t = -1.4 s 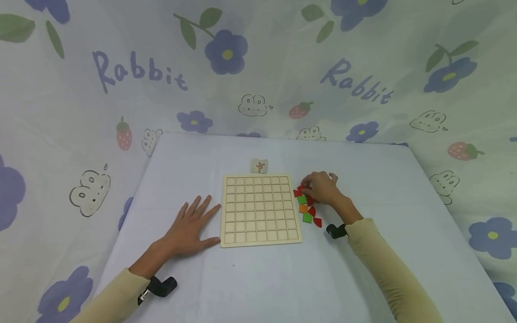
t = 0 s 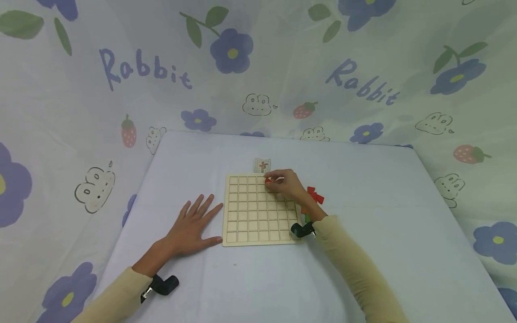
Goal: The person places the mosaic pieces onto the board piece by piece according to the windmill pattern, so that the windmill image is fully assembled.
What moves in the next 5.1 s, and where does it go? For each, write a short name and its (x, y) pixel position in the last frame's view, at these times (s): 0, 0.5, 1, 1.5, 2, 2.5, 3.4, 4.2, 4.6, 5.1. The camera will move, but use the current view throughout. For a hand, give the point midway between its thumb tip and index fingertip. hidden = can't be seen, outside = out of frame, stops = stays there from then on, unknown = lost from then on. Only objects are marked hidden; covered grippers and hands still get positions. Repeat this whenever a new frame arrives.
red quarter-circle tile: (268, 179) (261, 188) stops
red quarter-circle tile: (300, 194) (300, 194) (300, 194) (300, 194) (300, 194) (299, 193) (295, 187) (270, 194) (261, 195) (261, 195)
right hand: (261, 182) (256, 185) (256, 188) (268, 186) (293, 189) (296, 196) (289, 188) (264, 195) (257, 196) (257, 198)

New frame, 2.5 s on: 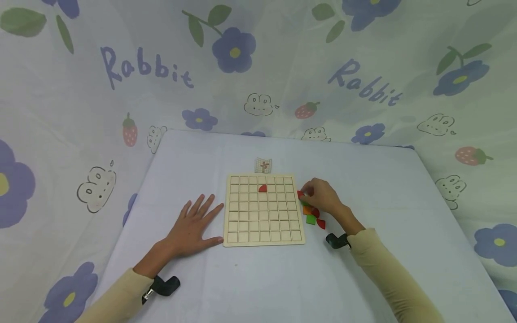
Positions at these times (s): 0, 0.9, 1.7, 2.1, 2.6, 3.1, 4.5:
red quarter-circle tile: (301, 194) (297, 188) (271, 195) (263, 195) stops
right hand: (298, 197) (291, 188) (266, 196) (258, 196) (258, 198) (258, 198) (306, 192)

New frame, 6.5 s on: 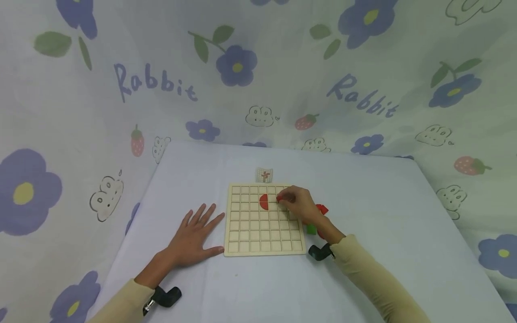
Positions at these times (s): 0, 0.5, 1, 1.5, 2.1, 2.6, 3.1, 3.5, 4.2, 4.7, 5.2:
red quarter-circle tile: (280, 198) (276, 206) stops
red quarter-circle tile: (320, 207) (320, 207) (320, 207) (320, 207) (319, 208) (319, 209) (322, 209) (322, 201) (303, 197) (285, 204) (281, 207)
right hand: (275, 201) (269, 205) (266, 207) (271, 206) (299, 206) (313, 210) (318, 213) (319, 204) (300, 200) (281, 205) (279, 210)

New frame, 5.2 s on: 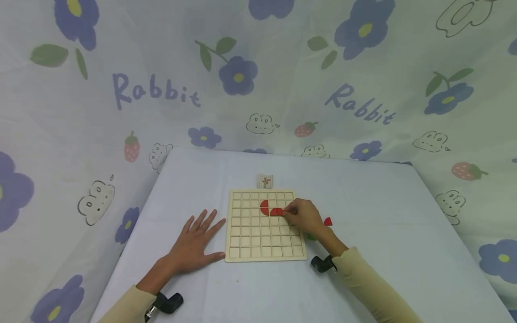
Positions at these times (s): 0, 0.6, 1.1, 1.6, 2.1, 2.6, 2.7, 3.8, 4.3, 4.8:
red quarter-circle tile: hidden hidden (315, 220) (322, 221) (319, 210) (310, 207) (307, 207) (275, 221) (276, 221) (282, 211)
right hand: (280, 215) (298, 214) (310, 218) (316, 227) (314, 213) (306, 210) (303, 211) (272, 223) (271, 225) (274, 214)

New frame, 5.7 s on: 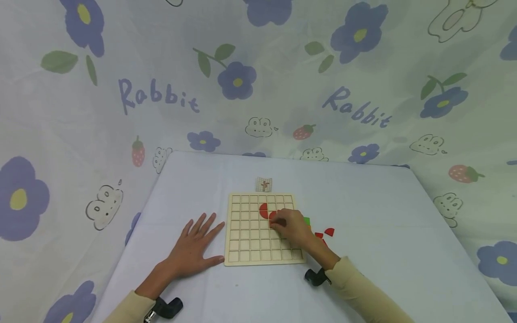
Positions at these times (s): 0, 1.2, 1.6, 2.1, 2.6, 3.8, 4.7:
red quarter-circle tile: (330, 231) (330, 231) (330, 232) (330, 232) (331, 233) (288, 229) (274, 231)
right hand: (266, 228) (277, 218) (293, 221) (318, 238) (324, 241) (284, 230) (266, 239)

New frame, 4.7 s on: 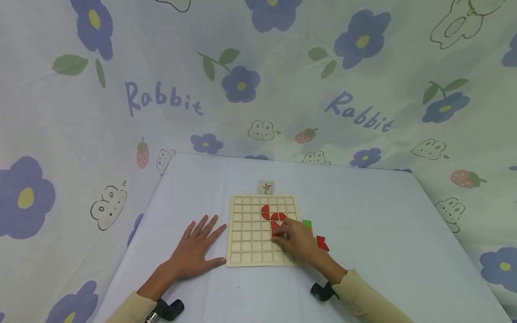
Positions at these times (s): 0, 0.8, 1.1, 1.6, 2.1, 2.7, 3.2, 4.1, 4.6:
red quarter-circle tile: (321, 240) (321, 240) (321, 239) (321, 239) (321, 240) (320, 242) (319, 226) (276, 216) (266, 223)
right hand: (268, 241) (280, 245) (283, 247) (314, 244) (318, 242) (315, 247) (315, 231) (272, 216) (260, 222)

